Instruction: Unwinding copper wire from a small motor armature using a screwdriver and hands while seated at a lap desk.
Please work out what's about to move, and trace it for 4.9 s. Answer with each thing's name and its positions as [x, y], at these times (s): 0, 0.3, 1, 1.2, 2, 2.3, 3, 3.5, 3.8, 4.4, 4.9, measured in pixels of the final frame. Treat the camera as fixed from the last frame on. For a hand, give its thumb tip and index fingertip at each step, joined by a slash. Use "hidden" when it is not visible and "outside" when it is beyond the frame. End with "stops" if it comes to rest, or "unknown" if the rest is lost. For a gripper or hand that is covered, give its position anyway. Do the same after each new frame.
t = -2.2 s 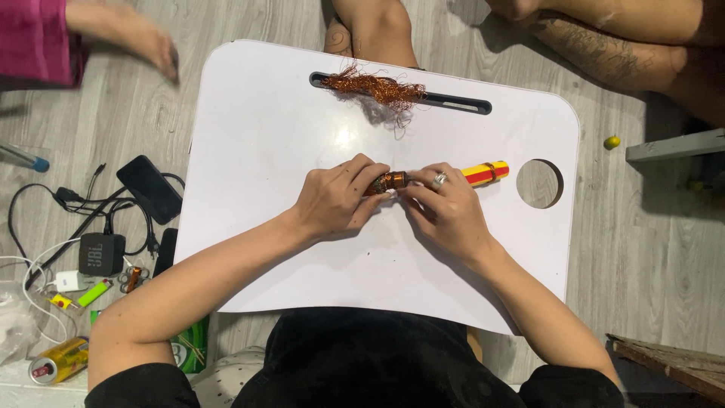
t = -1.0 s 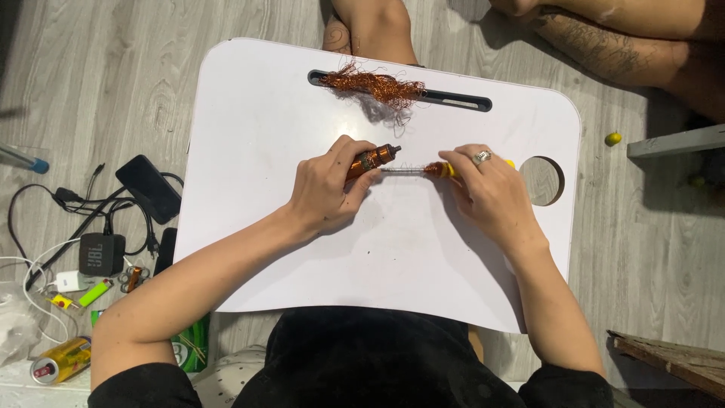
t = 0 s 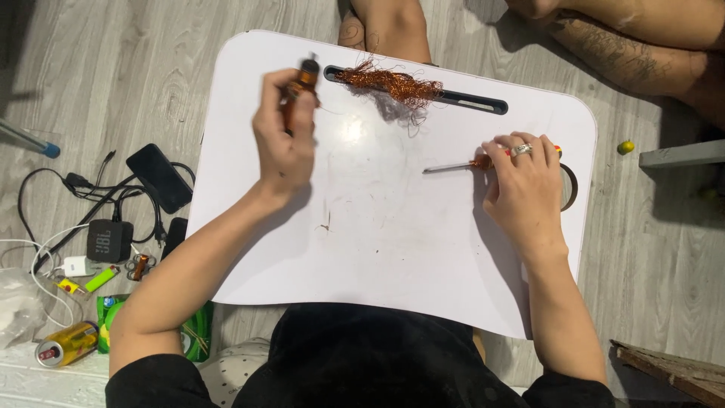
copper-wound motor armature: [300, 91] [379, 166] [382, 169] [383, 164] [358, 147] [380, 240] [373, 172] [382, 180] [389, 239] [389, 215] [379, 172]
left hand: [310, 96]/[311, 81] [393, 171]/[392, 154] [389, 173]/[395, 162] [385, 168]/[396, 161] [350, 151]/[363, 140] [380, 252]/[408, 203] [386, 186]/[382, 169] [388, 193]/[387, 147] [387, 252]/[410, 172] [395, 235]/[397, 213] [391, 187]/[384, 162]
right hand: [501, 181]/[487, 146] [432, 198]/[424, 168] [416, 207]/[404, 211] [422, 203]/[411, 210] [445, 182]/[430, 187] [458, 170]/[443, 173] [478, 191]/[449, 197] [426, 206]/[405, 206] [428, 195]/[417, 198] [424, 192]/[427, 195] [414, 213]/[395, 209]

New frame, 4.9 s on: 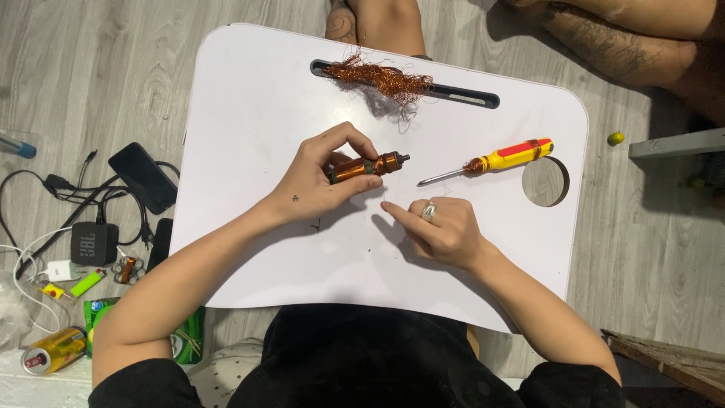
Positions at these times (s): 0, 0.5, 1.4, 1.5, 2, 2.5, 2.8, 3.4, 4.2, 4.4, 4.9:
copper-wound motor armature: [368, 168] [378, 225] [371, 177] [373, 175] [380, 220] [379, 204] [377, 182] [378, 224] [371, 204] [371, 205] [371, 185]
left hand: [381, 184]/[373, 158] [381, 243]/[397, 161] [384, 190]/[381, 171] [384, 189]/[381, 169] [385, 235]/[397, 184] [389, 215]/[392, 197] [391, 194]/[390, 181] [381, 239]/[401, 183] [375, 218]/[389, 196] [374, 219]/[390, 200] [378, 200]/[378, 189]
right hand: [405, 210]/[386, 206] [405, 196]/[402, 198] [405, 218]/[397, 216] [401, 215]/[391, 214] [406, 193]/[399, 191] [398, 213]/[407, 216] [403, 205]/[395, 208] [396, 209]/[406, 206] [391, 214]/[391, 205] [387, 220]/[392, 196] [397, 214]/[395, 201]

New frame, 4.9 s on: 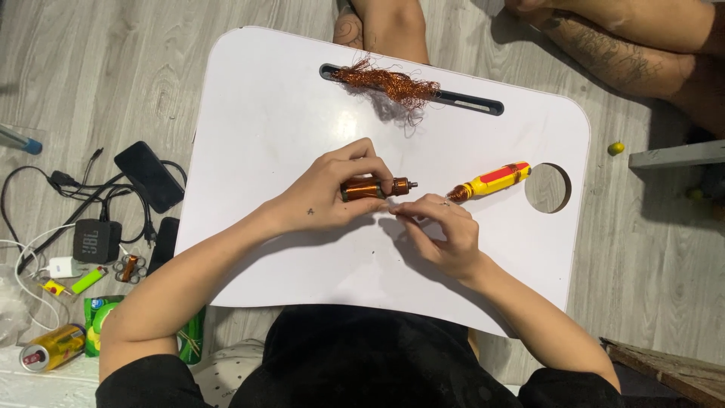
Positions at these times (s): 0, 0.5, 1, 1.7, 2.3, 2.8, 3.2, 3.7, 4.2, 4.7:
copper-wound motor armature: [377, 188] [383, 200] [383, 220] [382, 209] [381, 200] [378, 187] [381, 189] [385, 211] [382, 176] [377, 164]
left hand: [384, 203]/[385, 192] [394, 218]/[393, 191] [379, 234]/[396, 196] [375, 218]/[396, 200] [383, 212]/[398, 192] [386, 202]/[397, 177] [391, 203]/[401, 178] [390, 227]/[403, 201] [390, 191]/[395, 162] [385, 175]/[388, 145]
right hand: [403, 217]/[401, 204] [398, 206]/[401, 199] [397, 204]/[404, 207] [404, 205]/[404, 210] [403, 213]/[398, 213] [404, 213]/[397, 209] [412, 192]/[413, 194] [410, 204]/[407, 208] [425, 197]/[414, 197] [410, 211]/[394, 185]

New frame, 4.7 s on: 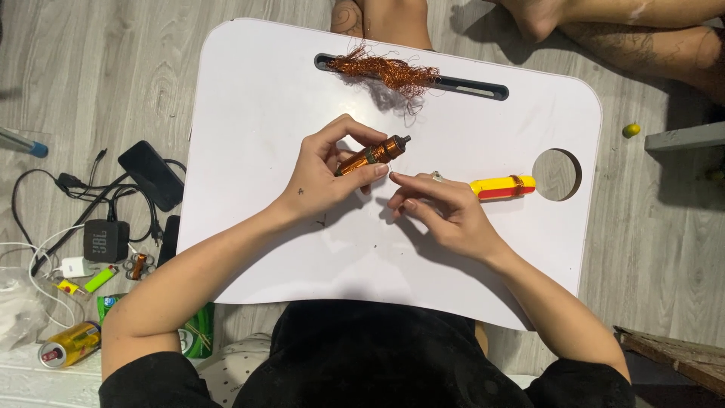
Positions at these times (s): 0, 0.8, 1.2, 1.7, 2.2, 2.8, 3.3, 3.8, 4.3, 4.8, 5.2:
copper-wound motor armature: [373, 156] [377, 190] [382, 216] [378, 184] [386, 210] [380, 215] [376, 190] [380, 173] [370, 157] [325, 107] [333, 108]
yellow and red screwdriver: [476, 190] [476, 190] [478, 162] [450, 169] [450, 169] [450, 169] [450, 169] [446, 165] [479, 144] [490, 141] [497, 139]
left hand: [382, 168]/[384, 136] [386, 206]/[394, 174] [381, 230]/[396, 182] [386, 196]/[393, 182] [396, 224]/[410, 177] [371, 219]/[400, 184] [377, 196]/[388, 185] [388, 189]/[402, 169] [378, 171]/[391, 157] [341, 121]/[354, 99] [347, 123]/[359, 106]
right hand: [409, 204]/[391, 177] [415, 194]/[402, 190] [401, 194]/[417, 199] [403, 209]/[400, 207] [405, 201]/[403, 202] [395, 199]/[407, 203] [401, 203]/[396, 198] [411, 191]/[403, 184] [446, 155]/[436, 145] [468, 149]/[456, 142] [485, 163]/[471, 123]

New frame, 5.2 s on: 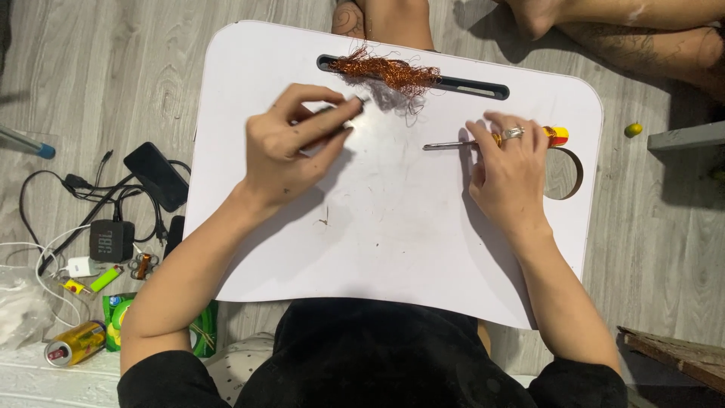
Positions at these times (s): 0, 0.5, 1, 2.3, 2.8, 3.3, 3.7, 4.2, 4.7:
copper-wound motor armature: [333, 111] [374, 165] [373, 177] [376, 179] [381, 175] [382, 173] [383, 179] stops
left hand: [347, 125]/[358, 109] [385, 172]/[403, 159] [387, 190]/[400, 160] [382, 195]/[385, 174] [387, 200]/[390, 171] [388, 185]/[400, 163] [387, 194]/[390, 174] [392, 193]/[401, 168] [394, 191]/[399, 169]
right hand: [486, 165]/[471, 124] [397, 213]/[395, 194] [403, 203]/[396, 209] [409, 198]/[395, 191] [413, 193]/[406, 180] [412, 189]/[408, 178] [407, 193]/[404, 185] [410, 198]/[403, 191] [407, 199]/[404, 195]

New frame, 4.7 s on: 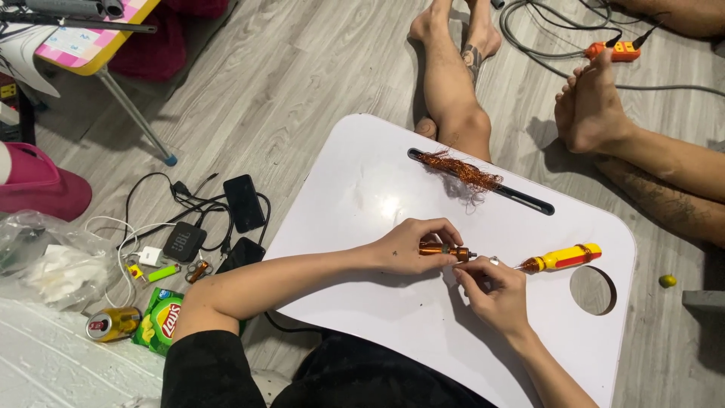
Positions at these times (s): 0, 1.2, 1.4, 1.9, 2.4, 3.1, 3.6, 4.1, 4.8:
copper-wound motor armature: [446, 250] [445, 256] [444, 257] [444, 264] [443, 274] [446, 276] [446, 276] [446, 276] [452, 277]
left hand: [450, 263]/[458, 246] [444, 271]/[451, 255] [444, 271]/[450, 256] [444, 279]/[448, 265] [444, 286]/[450, 274] [443, 281]/[451, 272] [447, 281]/[452, 275] [445, 282]/[450, 276] [454, 278]/[453, 270]

